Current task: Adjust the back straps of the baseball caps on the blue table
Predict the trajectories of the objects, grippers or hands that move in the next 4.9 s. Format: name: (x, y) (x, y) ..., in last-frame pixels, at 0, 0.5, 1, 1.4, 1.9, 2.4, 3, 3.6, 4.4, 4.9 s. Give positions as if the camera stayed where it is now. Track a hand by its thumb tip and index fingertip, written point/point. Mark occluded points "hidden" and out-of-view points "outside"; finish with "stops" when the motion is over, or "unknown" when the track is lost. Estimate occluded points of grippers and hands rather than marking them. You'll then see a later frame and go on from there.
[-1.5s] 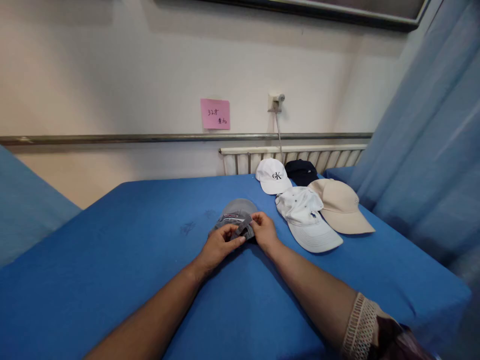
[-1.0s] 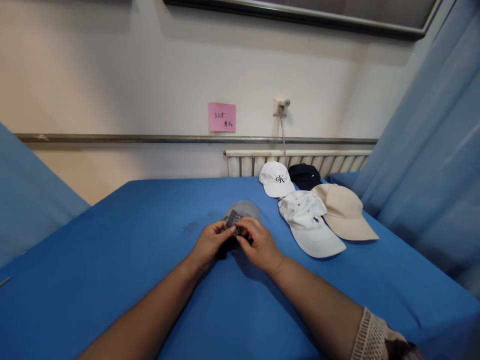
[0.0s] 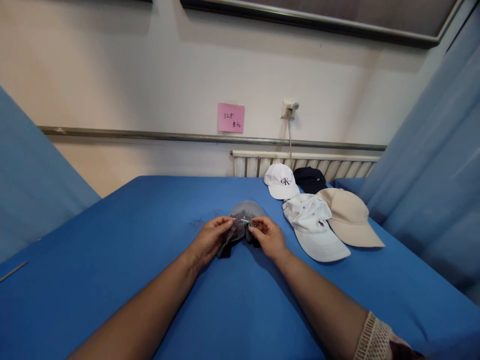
left hand: (236, 222)/(235, 223) (239, 222)/(241, 222) (245, 229)/(242, 228) (240, 225)/(238, 225) (242, 230)/(236, 236) (242, 232)/(236, 237) (242, 227)/(241, 233) (249, 241)/(251, 235) (243, 240)/(243, 236) (249, 236)/(245, 241)
right hand: (249, 228)/(250, 223) (250, 228)/(251, 222) (243, 236)/(244, 229) (248, 230)/(249, 224) (246, 235)/(248, 228) (243, 240)/(244, 231) (248, 232)/(249, 231) (248, 230)/(251, 229) (256, 226)/(258, 226) (255, 226)/(255, 224)

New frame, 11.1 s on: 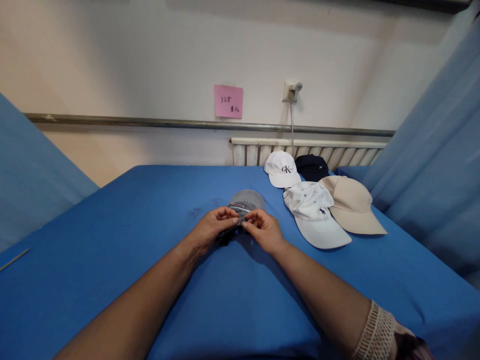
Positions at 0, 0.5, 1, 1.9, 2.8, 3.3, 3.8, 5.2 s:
left hand: (241, 220)/(237, 218) (243, 225)/(243, 218) (243, 230)/(246, 225) (244, 230)/(247, 224) (245, 232)/(247, 226) (244, 232)/(248, 224) (242, 230)/(244, 224) (226, 209)/(229, 211)
right hand: (242, 224)/(245, 221) (243, 225)/(247, 226) (243, 223)/(248, 224) (246, 226)/(245, 219) (253, 223)/(249, 216) (242, 232)/(248, 229) (244, 232)/(246, 230) (250, 229)/(251, 229)

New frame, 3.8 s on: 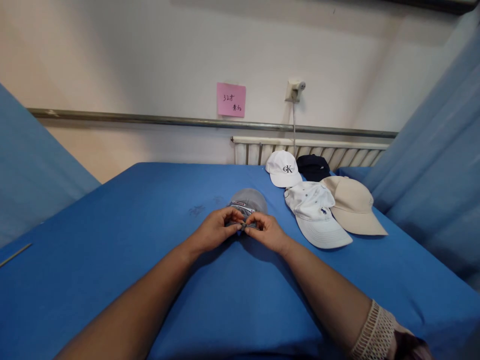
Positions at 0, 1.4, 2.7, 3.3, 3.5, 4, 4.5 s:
gray baseball cap with white lettering: (245, 210) (237, 216) (241, 221) (237, 220) (238, 221) (246, 243) (241, 243)
left hand: (243, 228)/(245, 222) (227, 207)/(231, 209) (226, 212)/(227, 201) (223, 209)/(227, 196) (227, 204)/(231, 203) (241, 217)/(238, 218) (246, 201)/(242, 202)
right hand: (245, 231)/(247, 229) (252, 227)/(252, 227) (271, 207)/(267, 202) (256, 228)/(248, 220) (258, 219)/(251, 215) (265, 209)/(259, 201) (266, 203)/(264, 197)

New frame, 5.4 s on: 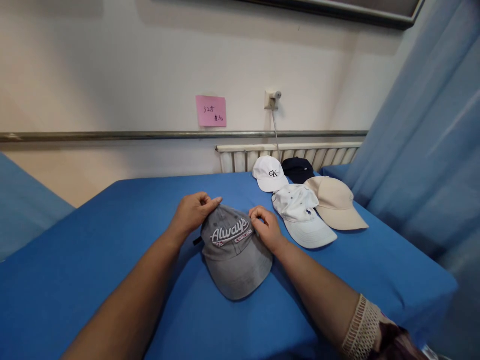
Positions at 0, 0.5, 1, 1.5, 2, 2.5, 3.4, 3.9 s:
gray baseball cap with white lettering: (235, 250) (240, 255) (242, 254) (241, 254) (242, 261) (242, 267) (236, 255) (233, 263)
left hand: (221, 200)/(210, 211) (215, 210)/(213, 210) (223, 229)/(221, 232) (210, 220)/(206, 221) (230, 234)/(229, 229) (242, 238)/(241, 233) (205, 216)/(201, 217) (225, 228)/(230, 219)
right hand: (251, 219)/(253, 226) (248, 223)/(248, 224) (253, 225)/(253, 225) (248, 223)/(251, 223) (247, 224)/(251, 226) (242, 227)/(244, 230) (247, 221)/(248, 225) (239, 225)/(239, 233)

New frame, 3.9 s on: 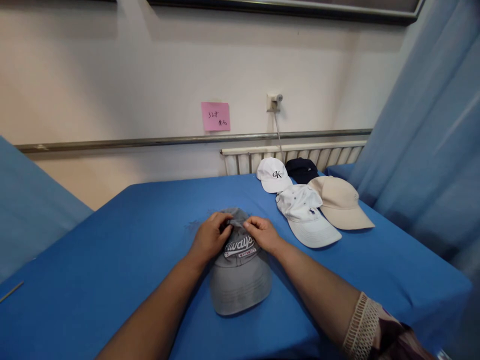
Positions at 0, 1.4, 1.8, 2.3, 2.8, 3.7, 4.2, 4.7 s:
left hand: (230, 227)/(235, 219) (222, 221)/(227, 215) (224, 222)/(228, 214) (220, 231)/(216, 234) (228, 229)/(234, 231) (212, 219)/(213, 218) (230, 228)/(227, 226) (227, 224)/(227, 218)
right hand: (244, 225)/(244, 232) (258, 226)/(261, 229) (242, 232)/(246, 233) (244, 230)/(244, 233) (245, 224)/(247, 227) (246, 223)/(248, 226) (249, 218)/(251, 220) (246, 220)/(248, 224)

